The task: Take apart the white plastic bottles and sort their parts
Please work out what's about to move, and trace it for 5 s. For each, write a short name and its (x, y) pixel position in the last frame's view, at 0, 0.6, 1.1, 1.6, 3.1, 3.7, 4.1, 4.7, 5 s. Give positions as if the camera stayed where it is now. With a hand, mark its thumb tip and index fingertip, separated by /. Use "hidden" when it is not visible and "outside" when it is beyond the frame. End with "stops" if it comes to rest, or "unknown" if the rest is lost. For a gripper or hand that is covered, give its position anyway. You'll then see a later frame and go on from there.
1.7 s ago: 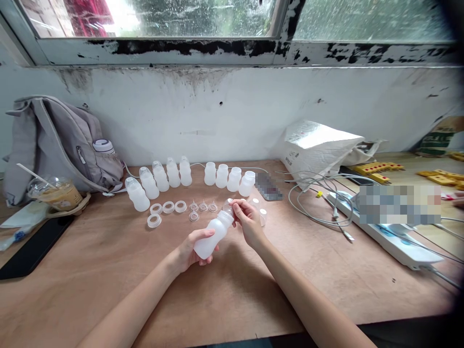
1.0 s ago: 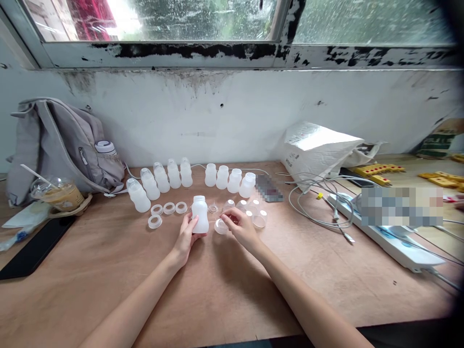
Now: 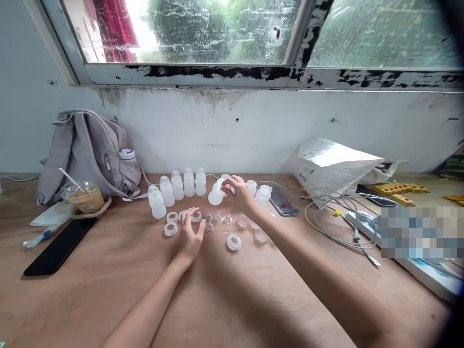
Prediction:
white screw ring: (233, 243) (233, 243) (233, 243) (233, 243) (214, 237) (214, 240) (211, 239) (204, 237) (188, 228)
clear silicone nipple: (234, 239) (234, 239) (234, 239) (234, 239) (217, 236) (218, 238) (220, 238) (220, 229) (220, 228)
left hand: (203, 220)/(200, 210) (206, 226)/(212, 225) (214, 236)/(221, 235) (213, 236)/(220, 235) (215, 244)/(214, 231) (216, 247)/(217, 233) (213, 246)/(215, 231) (206, 243)/(205, 234) (191, 229)/(187, 223)
right hand: (223, 187)/(221, 189) (215, 179)/(212, 181) (215, 179)/(213, 181) (221, 205)/(223, 207) (217, 230)/(215, 229) (221, 237)/(218, 227) (225, 236)/(221, 227) (223, 231)/(219, 224) (223, 230)/(219, 221)

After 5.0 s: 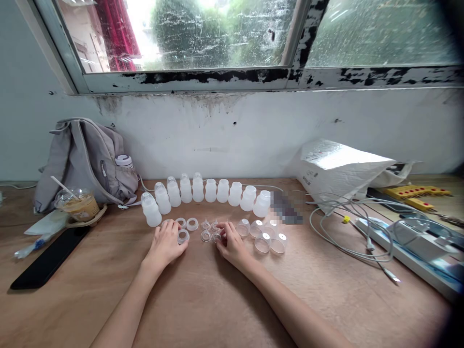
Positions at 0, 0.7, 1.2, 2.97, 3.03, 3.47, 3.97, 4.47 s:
white plastic bottle: (198, 190) (198, 190) (198, 190) (203, 254) (204, 256) (212, 257) (221, 265) (216, 285)
clear dome cap: (198, 177) (198, 177) (198, 177) (197, 234) (199, 236) (215, 242) (239, 250) (240, 250)
white screw ring: (198, 182) (198, 182) (198, 182) (198, 240) (199, 242) (213, 248) (230, 256) (231, 257)
left hand: (186, 238)/(182, 232) (183, 234)/(181, 226) (186, 231)/(186, 222) (207, 241)/(198, 227) (207, 243)/(199, 229) (225, 262)/(216, 238) (235, 272)/(233, 249) (238, 276)/(235, 269)
right hand: (220, 240)/(215, 229) (221, 239)/(216, 229) (221, 238)/(216, 229) (244, 247)/(239, 243) (244, 247)/(239, 243) (247, 248)/(239, 243) (236, 257)/(233, 243) (239, 253)/(234, 243)

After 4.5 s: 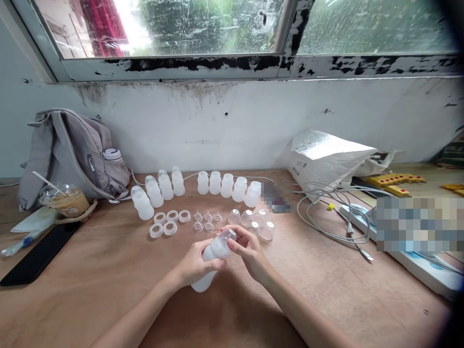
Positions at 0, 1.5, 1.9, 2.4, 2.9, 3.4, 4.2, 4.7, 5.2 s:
white plastic bottle: (207, 272) (203, 273) (199, 256) (201, 257) (211, 256) (219, 267) (203, 275) (210, 278) (209, 277)
clear dome cap: (229, 238) (231, 231) (236, 224) (239, 231) stops
white screw ring: (221, 246) (216, 250) (203, 232) (206, 235) (220, 243) (230, 256) (217, 242) (224, 249) (223, 249)
clear silicone nipple: (228, 239) (222, 241) (205, 224) (208, 227) (225, 239) (235, 252) (221, 234) (228, 242) (228, 241)
left hand: (226, 262)/(224, 256) (221, 262)/(215, 258) (210, 239)/(206, 240) (215, 245)/(208, 239) (223, 262)/(218, 243) (223, 280)/(224, 267) (210, 275)/(224, 266) (221, 277)/(230, 271) (221, 276)/(229, 271)
right hand: (227, 241)/(223, 232) (234, 229)/(234, 223) (236, 227)/(239, 218) (237, 229)/(239, 222) (218, 244)/(219, 241) (219, 248)/(231, 259) (229, 239)/(226, 231) (230, 232)/(233, 241) (229, 233)/(233, 239)

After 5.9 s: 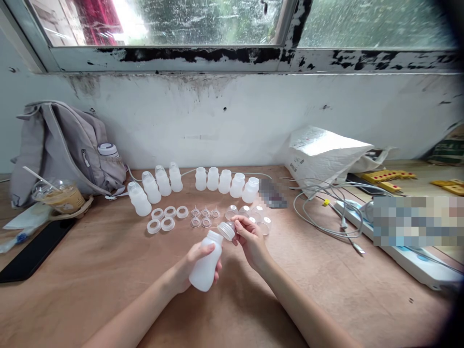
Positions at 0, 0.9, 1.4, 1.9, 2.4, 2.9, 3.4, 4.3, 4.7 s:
white plastic bottle: (206, 262) (198, 237) (188, 177) stops
white screw ring: (225, 231) (219, 236) (215, 249) (214, 246) (213, 246) (204, 243) (198, 239) (181, 226) (180, 225)
clear silicone nipple: (231, 225) (222, 232) (216, 244) (215, 243) (214, 243) (210, 243) (206, 238) (216, 223) (216, 222)
left hand: (213, 242)/(221, 247) (206, 233)/(205, 219) (191, 173)/(189, 165) (195, 173)/(193, 169) (192, 176)/(195, 167) (205, 251)/(210, 233) (198, 246)/(202, 231) (184, 229)/(183, 216) (175, 228)/(172, 211)
right hand: (235, 221)/(232, 222) (227, 227)/(225, 229) (218, 241)/(217, 245) (216, 246)/(213, 242) (213, 248)/(212, 244) (211, 245)/(210, 243) (209, 242)/(203, 238) (220, 226)/(217, 220) (221, 225)/(218, 217)

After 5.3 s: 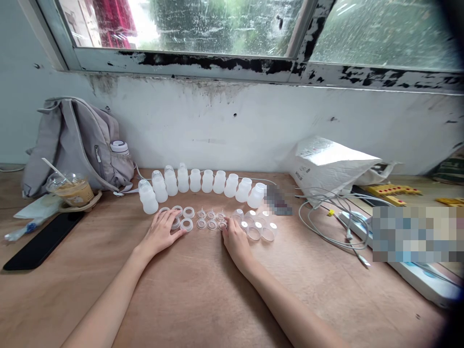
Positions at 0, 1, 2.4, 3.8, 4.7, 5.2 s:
white plastic bottle: (183, 180) (183, 180) (199, 227) (214, 259) (216, 257) (209, 251)
clear dome cap: (182, 166) (182, 166) (190, 215) (225, 225) (229, 223) (243, 215)
white screw ring with clear nipple: (183, 171) (183, 171) (195, 219) (222, 233) (225, 230) (215, 225)
left hand: (184, 230)/(183, 212) (184, 196)/(182, 184) (199, 219)/(192, 204) (221, 235)/(227, 244) (228, 239)/(229, 239) (211, 226)/(219, 235)
right hand: (228, 228)/(224, 219) (224, 228)/(222, 216) (232, 233)/(227, 224) (230, 224)/(225, 232) (229, 222)/(226, 227) (247, 214)/(246, 207)

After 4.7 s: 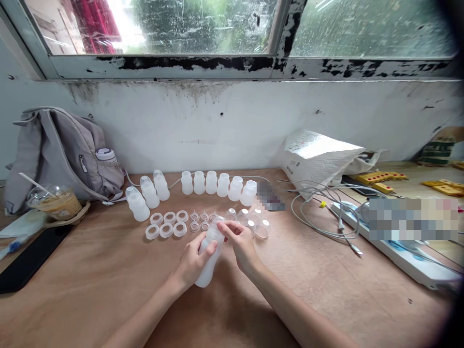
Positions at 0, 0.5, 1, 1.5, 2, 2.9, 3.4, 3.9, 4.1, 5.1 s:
white plastic bottle: (207, 261) (202, 255) (197, 249) (195, 247) (199, 242) (197, 267) (200, 266) (201, 266) (201, 267) (201, 240)
clear dome cap: (218, 225) (233, 216) (270, 239) (273, 241) (269, 243) stops
white screw ring with clear nipple: (215, 233) (205, 228) (198, 223) (196, 222) (204, 228) (202, 233) (210, 236) (212, 236) (216, 228) hidden
left hand: (218, 242)/(221, 242) (201, 230)/(211, 237) (192, 225)/(205, 232) (189, 223)/(204, 230) (209, 246)/(202, 233) (204, 267)/(213, 254) (213, 261)/(216, 253) (215, 262)/(216, 256) (216, 263)/(218, 254) (208, 246)/(203, 223)
right hand: (219, 224)/(216, 229) (236, 214)/(235, 206) (265, 241)/(271, 235) (264, 237)/(270, 228) (200, 230)/(206, 229) (211, 234)/(212, 226) (217, 220)/(221, 226) (217, 221)/(219, 226) (225, 216)/(221, 218) unknown

